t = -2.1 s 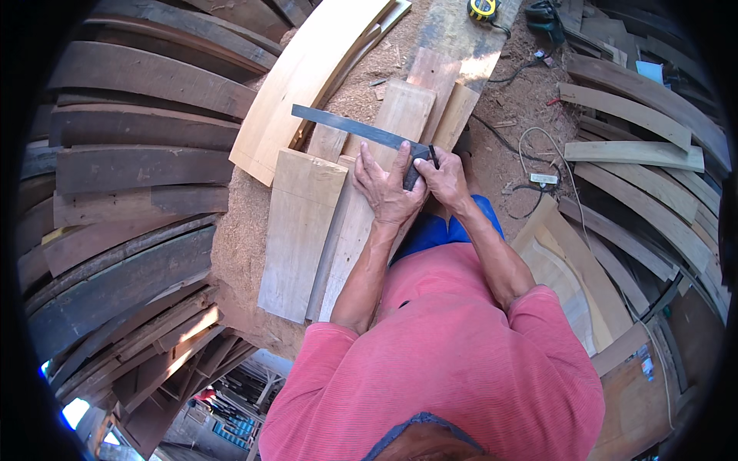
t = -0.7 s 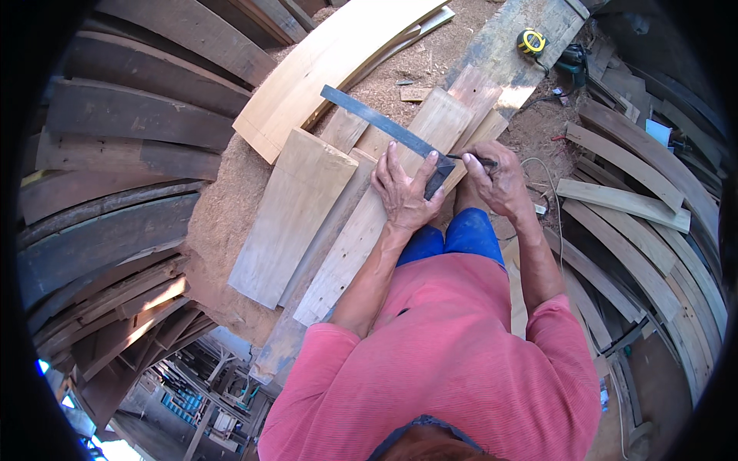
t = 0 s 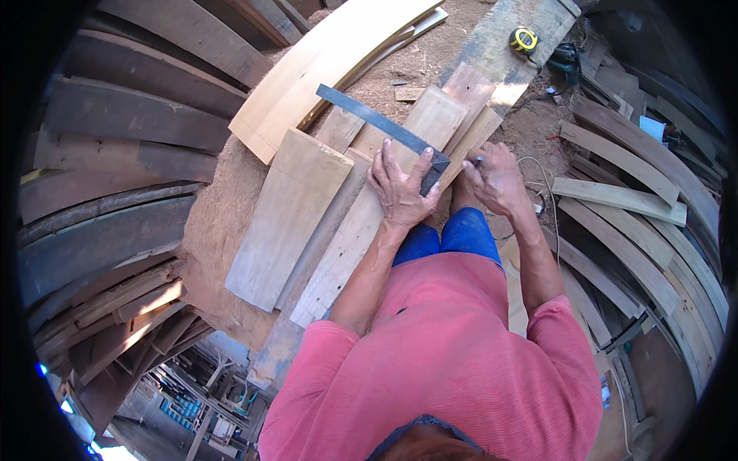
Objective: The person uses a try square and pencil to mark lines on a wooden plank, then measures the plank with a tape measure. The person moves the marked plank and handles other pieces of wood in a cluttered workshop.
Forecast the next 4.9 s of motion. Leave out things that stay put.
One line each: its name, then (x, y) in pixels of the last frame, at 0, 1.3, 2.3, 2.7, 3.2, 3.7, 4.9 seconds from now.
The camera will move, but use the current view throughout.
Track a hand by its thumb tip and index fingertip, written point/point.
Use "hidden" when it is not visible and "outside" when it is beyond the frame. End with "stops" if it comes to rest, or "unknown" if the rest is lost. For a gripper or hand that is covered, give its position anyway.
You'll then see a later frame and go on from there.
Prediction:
metal try square with dark handle: (394, 130) (392, 136) (389, 131) (391, 133) (392, 137) (381, 156) (375, 136)
black pencil: (476, 161) (450, 166) (427, 133) (467, 158) (438, 184) (435, 191) (430, 171)
right hand: (467, 164)/(470, 162) (437, 167)/(430, 171) (424, 135)/(420, 133) (461, 156)/(461, 155) (431, 176)/(423, 176) (423, 187)/(419, 181) (414, 171)/(409, 165)

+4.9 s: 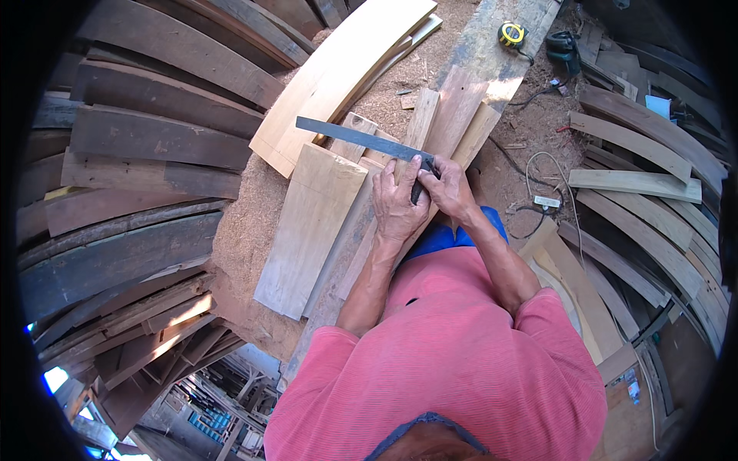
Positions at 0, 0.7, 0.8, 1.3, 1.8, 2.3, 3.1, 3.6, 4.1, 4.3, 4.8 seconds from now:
black pencil: (436, 172) (437, 174) (438, 170) (460, 148) (439, 150) (448, 143) (446, 129) (447, 133) (451, 144) (439, 144) (451, 148)
left hand: (420, 188)/(417, 156) (422, 191)/(420, 159) (422, 188)/(420, 156) (429, 195)/(425, 159) (433, 194)/(430, 159) (433, 196)/(429, 159) (439, 193)/(434, 159) (439, 191)/(435, 158) (438, 191)/(434, 158) (438, 190)/(432, 158) (433, 191)/(428, 156)
right hand: (421, 174)/(417, 169) (422, 177)/(417, 172) (425, 172)/(420, 169) (463, 152)/(456, 140) (441, 153)/(433, 146) (448, 146)/(441, 142) (443, 130)/(439, 126) (444, 135)/(441, 131) (445, 145)/(439, 141) stops

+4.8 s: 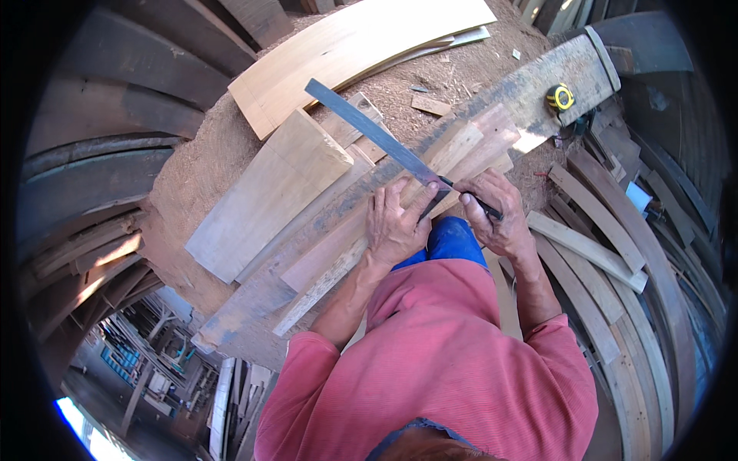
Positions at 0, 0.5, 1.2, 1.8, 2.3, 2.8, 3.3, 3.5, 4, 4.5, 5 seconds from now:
metal try square with dark handle: (392, 146) (391, 149) (389, 147) (505, 142) (577, 176) (486, 200) (421, 190) (428, 180) (441, 179) (442, 179) (451, 191)
black pencil: (472, 197) (473, 191) (471, 205) (506, 203) (540, 243) (478, 226) (435, 212) (457, 190) (453, 193) (452, 192) (478, 193)
long pale wooden plank: (386, 222) (384, 220) (383, 221) (374, 208) (361, 190) (380, 215) (390, 221) stops
left hand: (424, 216)/(437, 185) (419, 212)/(431, 182) (419, 210)/(430, 181) (377, 234)/(355, 195) (347, 202)/(334, 184) (372, 206)/(360, 184) (389, 203)/(386, 183) (401, 193)/(393, 160) (427, 214)/(441, 182) stops
right hand: (466, 195)/(460, 186) (469, 194)/(463, 178) (464, 203)/(462, 194) (511, 189)/(498, 182) (562, 228)/(561, 217) (463, 221)/(477, 221) (428, 215)/(425, 206) (452, 195)/(452, 184) (450, 199)/(448, 181) (453, 196)/(449, 182) (470, 188)/(470, 174)

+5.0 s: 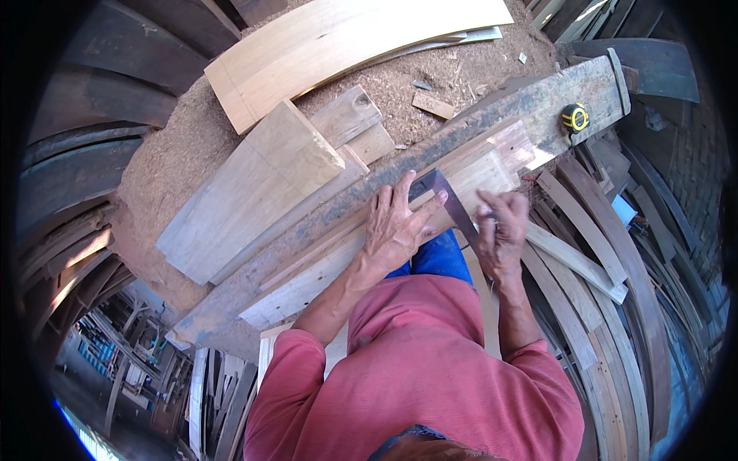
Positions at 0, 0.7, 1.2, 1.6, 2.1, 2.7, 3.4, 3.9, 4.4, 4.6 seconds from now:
metal try square with dark handle: (454, 207) (455, 211) (477, 240) (569, 235) (397, 175) (391, 154) stops
black pencil: (487, 216) (497, 240) (470, 249) (516, 280) (447, 224) (439, 201) (440, 201) (441, 204) (445, 205) (475, 207)
long pale wooden plank: (389, 233) (389, 233) (389, 233) (371, 209) (379, 237) (389, 233) (394, 235) stops
left hand: (426, 229)/(449, 195) (426, 228)/(443, 195) (429, 273)/(426, 229) (373, 243)/(353, 192) (388, 254)/(378, 210) (416, 218)/(435, 191) (420, 219)/(439, 192) stops
right hand: (478, 209)/(480, 194) (496, 236)/(494, 234) (479, 229)/(465, 231) (522, 256)/(526, 242) (436, 224)/(430, 215) (423, 203)/(415, 197) (424, 203)/(420, 201) (425, 206)/(421, 203) (429, 206)/(422, 203) (466, 205)/(460, 193)

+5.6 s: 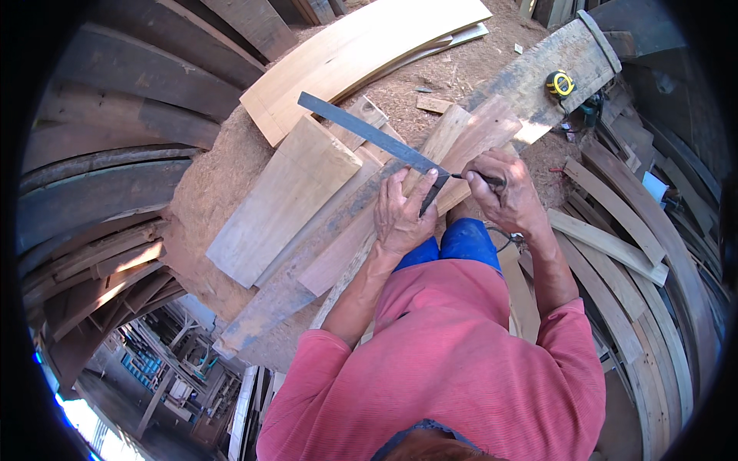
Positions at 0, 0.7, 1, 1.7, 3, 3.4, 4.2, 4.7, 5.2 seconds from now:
metal try square with dark handle: (386, 142) (387, 141) (386, 142) (387, 147) (383, 145) (384, 149) (408, 198) (420, 173) (427, 160)
black pencil: (477, 177) (481, 173) (478, 181) (455, 187) (453, 177) (460, 188) (474, 205) (463, 218) (458, 205)
left hand: (430, 202)/(435, 171) (431, 203)/(436, 171) (430, 202)/(434, 171) (426, 206)/(431, 176) (430, 207)/(433, 176) (429, 209)/(431, 181) (419, 246)/(417, 197) (428, 230)/(418, 188) (441, 214)/(455, 189)
right hand: (469, 174)/(465, 169) (465, 170)/(458, 162) (465, 177)/(463, 176) (440, 186)/(431, 192) (450, 175)/(443, 167) (455, 189)/(455, 186) (464, 207)/(463, 205) (450, 214)/(450, 216) (446, 203)/(445, 201)

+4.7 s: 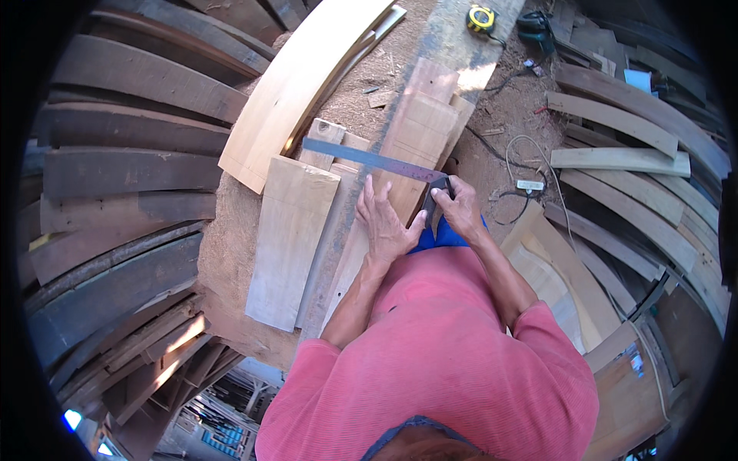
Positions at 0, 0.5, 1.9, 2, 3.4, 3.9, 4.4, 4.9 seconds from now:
metal try square with dark handle: (390, 165) (389, 150) (390, 146) (388, 150) (389, 146) (386, 144) (419, 120) (465, 30)
black pencil: (450, 190) (441, 180) (444, 176) (462, 172) (471, 167) (444, 159) (473, 148) hidden
left hand: (421, 215)/(389, 178) (427, 195)/(425, 164) (430, 193)/(428, 161) (432, 196)/(428, 164) (433, 194)/(428, 160) (433, 195)/(427, 161) (426, 210)/(385, 176) (404, 241)/(373, 199)
right hand: (435, 191)/(437, 193) (426, 182)/(427, 181) (434, 177)/(434, 176) (455, 169)/(454, 164) (466, 166)/(463, 160) (439, 162)/(437, 155) (461, 145)/(457, 153) (495, 60)/(497, 61)

